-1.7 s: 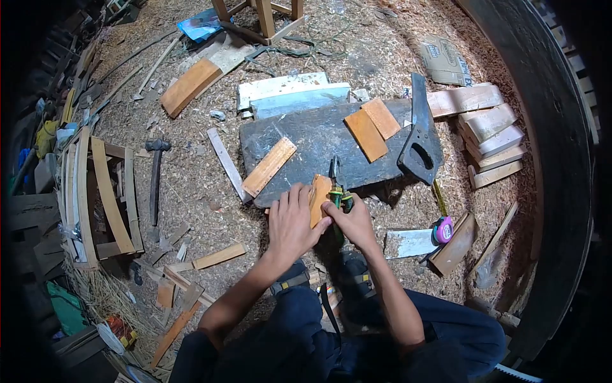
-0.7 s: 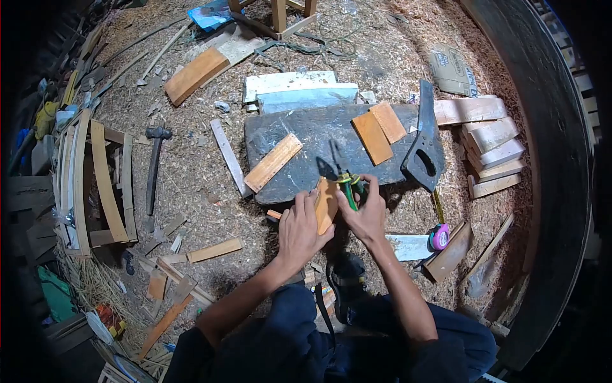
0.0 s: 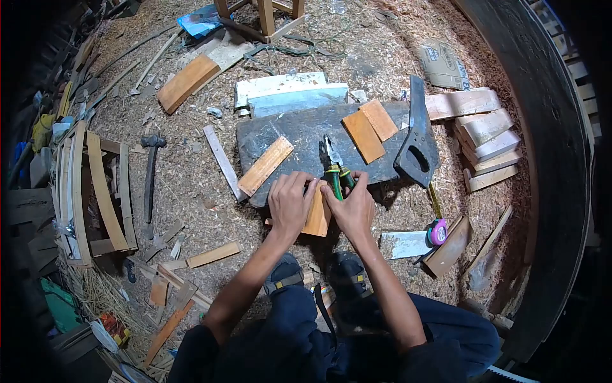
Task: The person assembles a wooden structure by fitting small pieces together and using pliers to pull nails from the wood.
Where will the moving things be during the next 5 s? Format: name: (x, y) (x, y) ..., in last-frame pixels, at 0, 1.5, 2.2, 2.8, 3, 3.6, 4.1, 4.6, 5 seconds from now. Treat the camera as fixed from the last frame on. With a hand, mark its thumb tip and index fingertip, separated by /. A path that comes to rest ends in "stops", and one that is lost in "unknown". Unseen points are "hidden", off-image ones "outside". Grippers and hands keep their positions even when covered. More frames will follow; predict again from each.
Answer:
green-handled pliers: (335, 167) (290, 196) (268, 197) (264, 177) (264, 176) (267, 178) (266, 199) (264, 186) (259, 171)
orange-brown wooden assembly: (316, 209) (253, 220) (240, 220) stops
left hand: (316, 182)/(308, 180) (251, 240)/(241, 205) (238, 238)/(235, 203) stops
right hand: (323, 187)/(353, 177) (294, 220)/(307, 191) (271, 217)/(285, 194) (258, 198)/(284, 179) (255, 199)/(282, 181) (260, 199)/(285, 179) (269, 221)/(282, 191) (260, 208)/(280, 182) (253, 198)/(277, 169)

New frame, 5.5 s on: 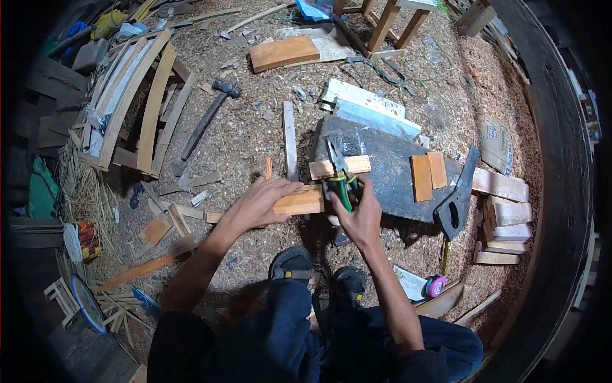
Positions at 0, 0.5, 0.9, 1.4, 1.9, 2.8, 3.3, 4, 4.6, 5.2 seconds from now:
green-handled pliers: (340, 174) (327, 191) (329, 187) (320, 202) (338, 204) (326, 195) (333, 189) (342, 182) (334, 192) (327, 204)
right hand: (331, 196)/(356, 180) (326, 211)/(342, 193) (329, 206)/(346, 188) (328, 224)/(338, 201) (342, 229)/(347, 203) (327, 216)/(346, 199) (329, 210)/(346, 187) (338, 201)/(358, 185) (330, 211)/(348, 192) (339, 223)/(341, 201)

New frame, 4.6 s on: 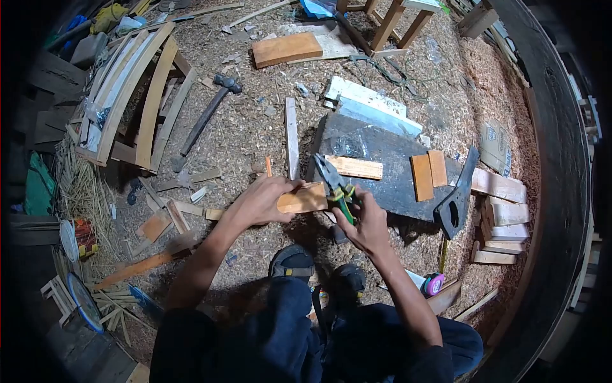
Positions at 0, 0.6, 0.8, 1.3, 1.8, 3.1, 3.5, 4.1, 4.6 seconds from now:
green-handled pliers: (338, 190) (330, 202) (338, 198) (338, 196) (348, 186) (340, 187) (323, 193) (334, 188) (338, 182)
left hand: (287, 218)/(299, 183) (290, 219)/(296, 184) (290, 218)/(298, 181) (290, 215)/(302, 181) (288, 217)/(299, 181) (296, 218)/(303, 180) (300, 220)/(303, 182) (297, 219)/(303, 182) (295, 218)/(302, 181)
right hand: (334, 208)/(351, 189) (341, 220)/(344, 198) (346, 218)/(350, 194) (347, 218)/(351, 191) (349, 207)/(364, 185) (334, 208)/(356, 187) (326, 213)/(343, 192) (330, 211)/(351, 196) (336, 203)/(355, 186)

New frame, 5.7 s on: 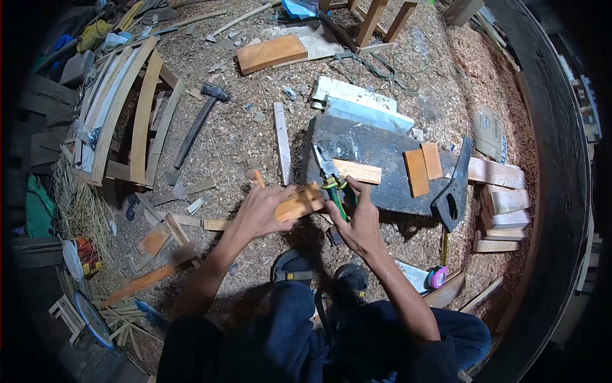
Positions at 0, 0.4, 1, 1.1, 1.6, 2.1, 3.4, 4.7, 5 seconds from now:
green-handled pliers: (332, 181) (343, 178) (336, 172) (338, 169) (334, 172) (322, 182) (322, 185) (354, 155) (361, 149)
orange-brown wooden assembly: (298, 203) (301, 203) (307, 210) (310, 210) (314, 206) (313, 211) (316, 212) (320, 206) (320, 206)
left hand: (289, 223)/(293, 186) (295, 225)/(295, 187) (311, 221)/(295, 194) (308, 213)/(298, 197) (308, 205)/(302, 202) (311, 205)/(303, 207) (310, 201)/(304, 209) (327, 145)/(324, 141) (325, 144)/(322, 142)
right hand: (329, 202)/(349, 179) (330, 200)/(347, 189) (329, 196)/(346, 180) (329, 194)/(348, 178) (328, 194)/(348, 177) (323, 201)/(337, 177) (324, 203)/(335, 177) (343, 170)/(347, 169) (351, 163)/(349, 171)

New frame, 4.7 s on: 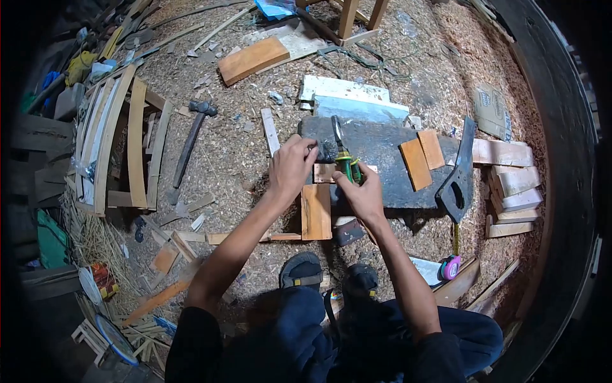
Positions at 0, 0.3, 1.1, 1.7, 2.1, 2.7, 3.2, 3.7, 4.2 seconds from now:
green-handled pliers: (344, 156) (352, 148) (353, 175) (350, 185) (348, 185) (347, 189) (345, 193) (344, 193) (337, 198)
left hand: (315, 149)/(312, 144) (313, 147)/(311, 146) (313, 185)/(313, 175) (322, 190)/(323, 183) stops
right hand: (334, 173)/(339, 171) (342, 165)/(341, 172) (343, 192)/(351, 188) (341, 204)/(351, 197) (339, 203)/(352, 197) unknown

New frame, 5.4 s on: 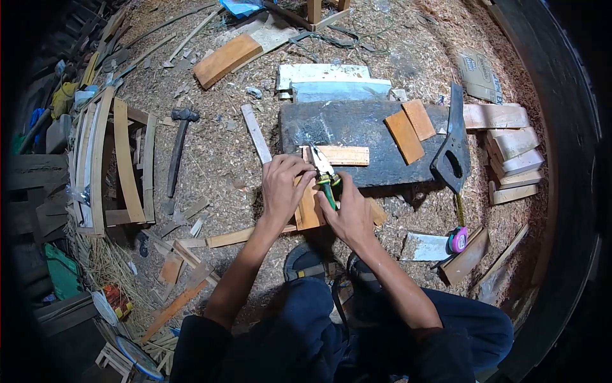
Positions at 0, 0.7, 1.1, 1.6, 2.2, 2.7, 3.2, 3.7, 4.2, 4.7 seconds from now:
green-handled pliers: (326, 177) (330, 173) (328, 167) (326, 163) (329, 163) (332, 161) (338, 157) (337, 157) (329, 177) (332, 178)
left hand: (310, 176)/(308, 169) (312, 187)/(300, 170) (309, 182)/(282, 165) (315, 214)/(295, 179) (311, 194)/(307, 166) (314, 175)/(315, 166) (317, 175)/(320, 167) (321, 175)/(320, 168) (314, 176)/(314, 168) (315, 176)/(317, 168)
right hand: (321, 195)/(340, 173) (324, 192)/(343, 171) (318, 184)/(343, 170) (318, 183)/(344, 168) (321, 180)/(344, 170) (323, 179)/(348, 171) (326, 174)/(353, 166) (328, 175)/(351, 165) (321, 195)/(344, 178) (325, 192)/(346, 180)

